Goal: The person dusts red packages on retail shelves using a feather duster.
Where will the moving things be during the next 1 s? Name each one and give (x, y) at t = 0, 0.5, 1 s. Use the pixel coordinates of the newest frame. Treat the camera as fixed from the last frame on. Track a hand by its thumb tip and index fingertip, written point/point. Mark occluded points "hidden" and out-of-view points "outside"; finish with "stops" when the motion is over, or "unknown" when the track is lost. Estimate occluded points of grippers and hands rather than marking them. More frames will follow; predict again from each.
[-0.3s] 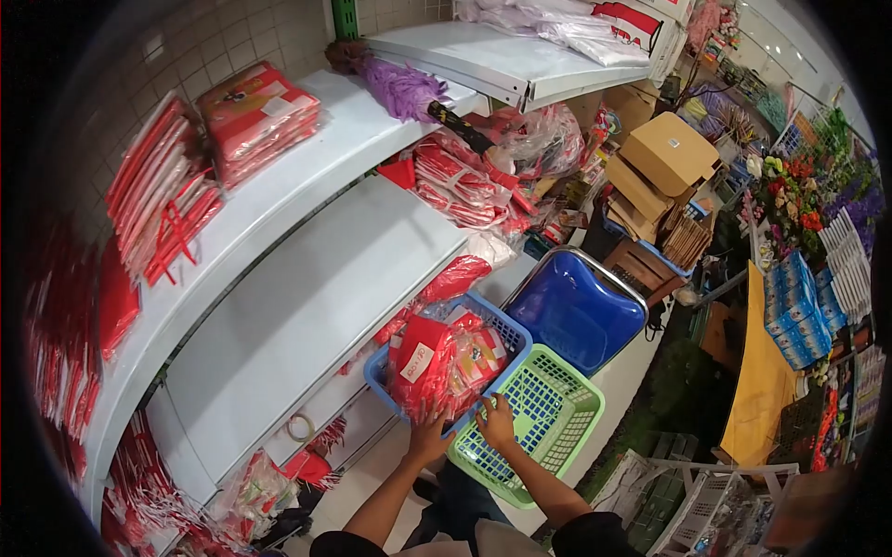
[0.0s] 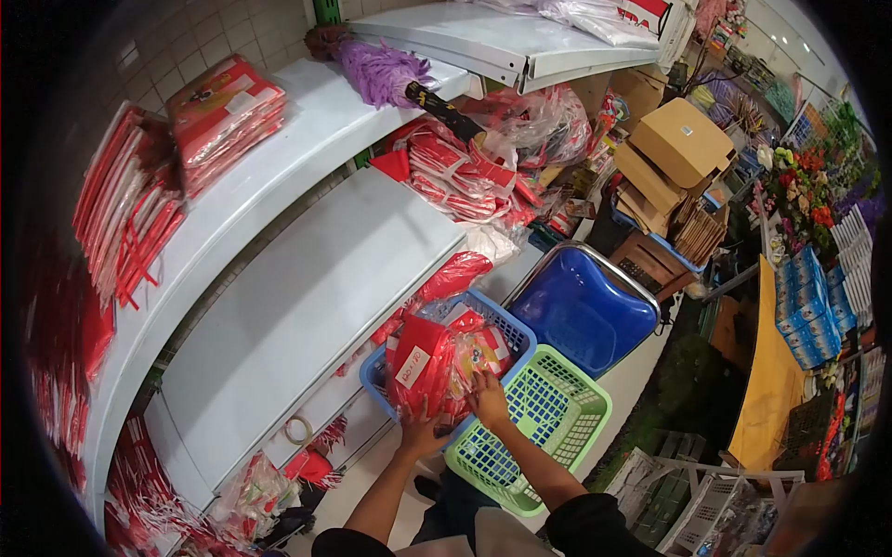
red plastic-wrapped package: (478, 356) (479, 354) (442, 404)
left hand: (451, 438)/(444, 408) (451, 431)/(446, 409) (437, 416)/(467, 398)
right hand: (470, 393)/(476, 375) (494, 374)/(496, 371) (495, 440)/(486, 437)

